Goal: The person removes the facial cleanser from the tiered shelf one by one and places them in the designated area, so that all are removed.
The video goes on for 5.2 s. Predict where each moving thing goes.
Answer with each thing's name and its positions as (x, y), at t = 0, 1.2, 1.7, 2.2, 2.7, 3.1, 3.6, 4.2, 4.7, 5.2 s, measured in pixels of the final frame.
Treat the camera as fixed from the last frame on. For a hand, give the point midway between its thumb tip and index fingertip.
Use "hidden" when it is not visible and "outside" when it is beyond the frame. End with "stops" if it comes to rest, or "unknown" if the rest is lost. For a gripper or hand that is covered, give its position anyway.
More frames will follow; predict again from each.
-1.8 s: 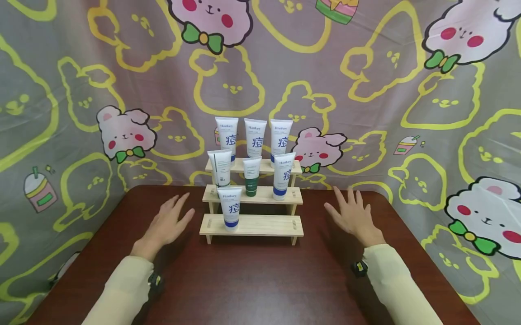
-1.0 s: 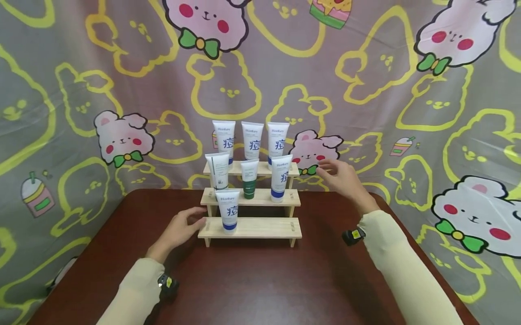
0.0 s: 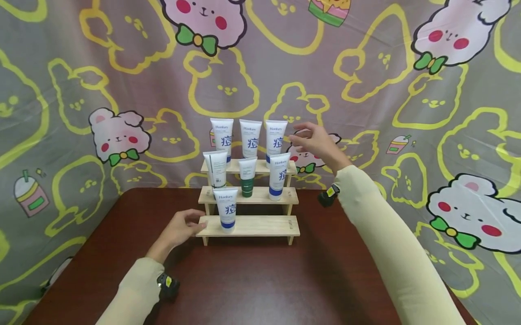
white and blue facial cleanser tube: (274, 141) (275, 141) (276, 141) (281, 135) (297, 127) (307, 129) (313, 143) (318, 160) (320, 172) (321, 183)
right hand: (291, 133) (281, 137) (278, 136) (284, 129) (301, 118) (311, 118) (317, 131) (320, 149) (320, 161) (321, 171)

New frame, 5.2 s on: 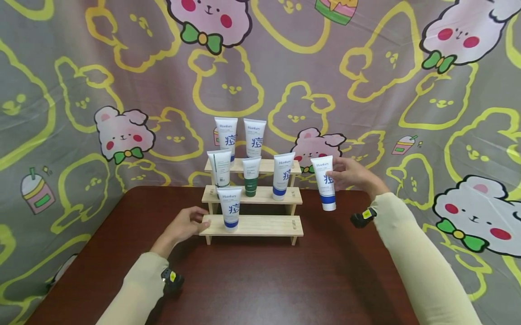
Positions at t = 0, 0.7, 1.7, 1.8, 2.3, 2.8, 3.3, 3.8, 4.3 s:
white and blue facial cleanser tube: (326, 183) (324, 195) (323, 212) (324, 213) (323, 214) stops
right hand: (326, 171) (324, 182) (324, 201) (324, 202) (324, 204) stops

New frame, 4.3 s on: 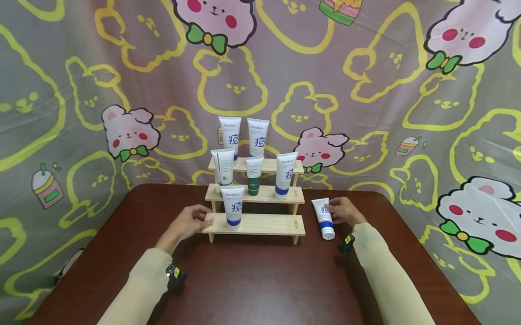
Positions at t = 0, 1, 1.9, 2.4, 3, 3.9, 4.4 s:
right hand: (328, 206) (328, 205) (324, 159) (311, 140) (296, 133) (270, 125) (259, 133)

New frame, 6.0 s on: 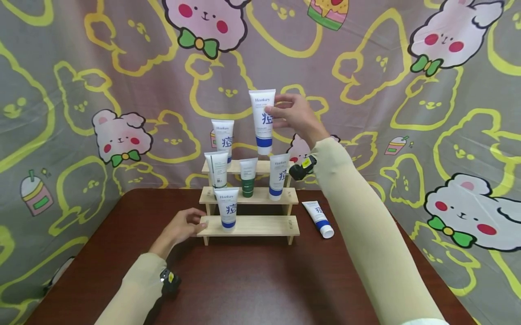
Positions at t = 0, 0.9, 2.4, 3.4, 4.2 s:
white and blue facial cleanser tube: (263, 121) (285, 125) (307, 162) (317, 178) (328, 190)
right hand: (267, 104) (287, 105) (306, 146) (314, 164) (326, 174)

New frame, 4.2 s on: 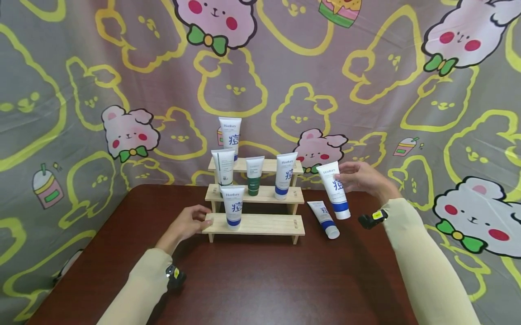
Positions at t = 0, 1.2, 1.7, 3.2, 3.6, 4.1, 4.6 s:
white and blue facial cleanser tube: (335, 190) (346, 207) (348, 211) (342, 216) (339, 219) stops
right hand: (334, 174) (346, 190) (349, 195) (345, 204) (345, 206) (340, 212) (340, 213)

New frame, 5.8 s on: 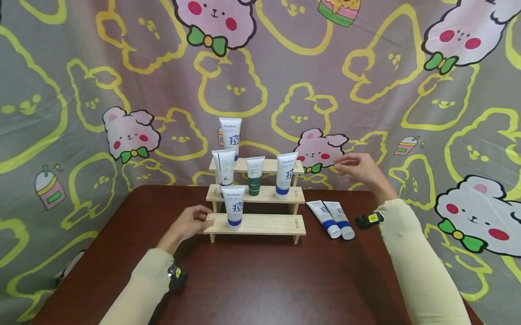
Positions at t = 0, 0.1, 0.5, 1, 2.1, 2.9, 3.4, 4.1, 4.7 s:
white and blue facial cleanser tube: (231, 139) (231, 139) (231, 139) (231, 139) (231, 139) (231, 139) (231, 139) (234, 134) (239, 119)
right hand: (334, 165) (333, 162) (324, 152) (305, 146) (268, 130) (242, 129) (235, 135) (236, 131) (242, 112)

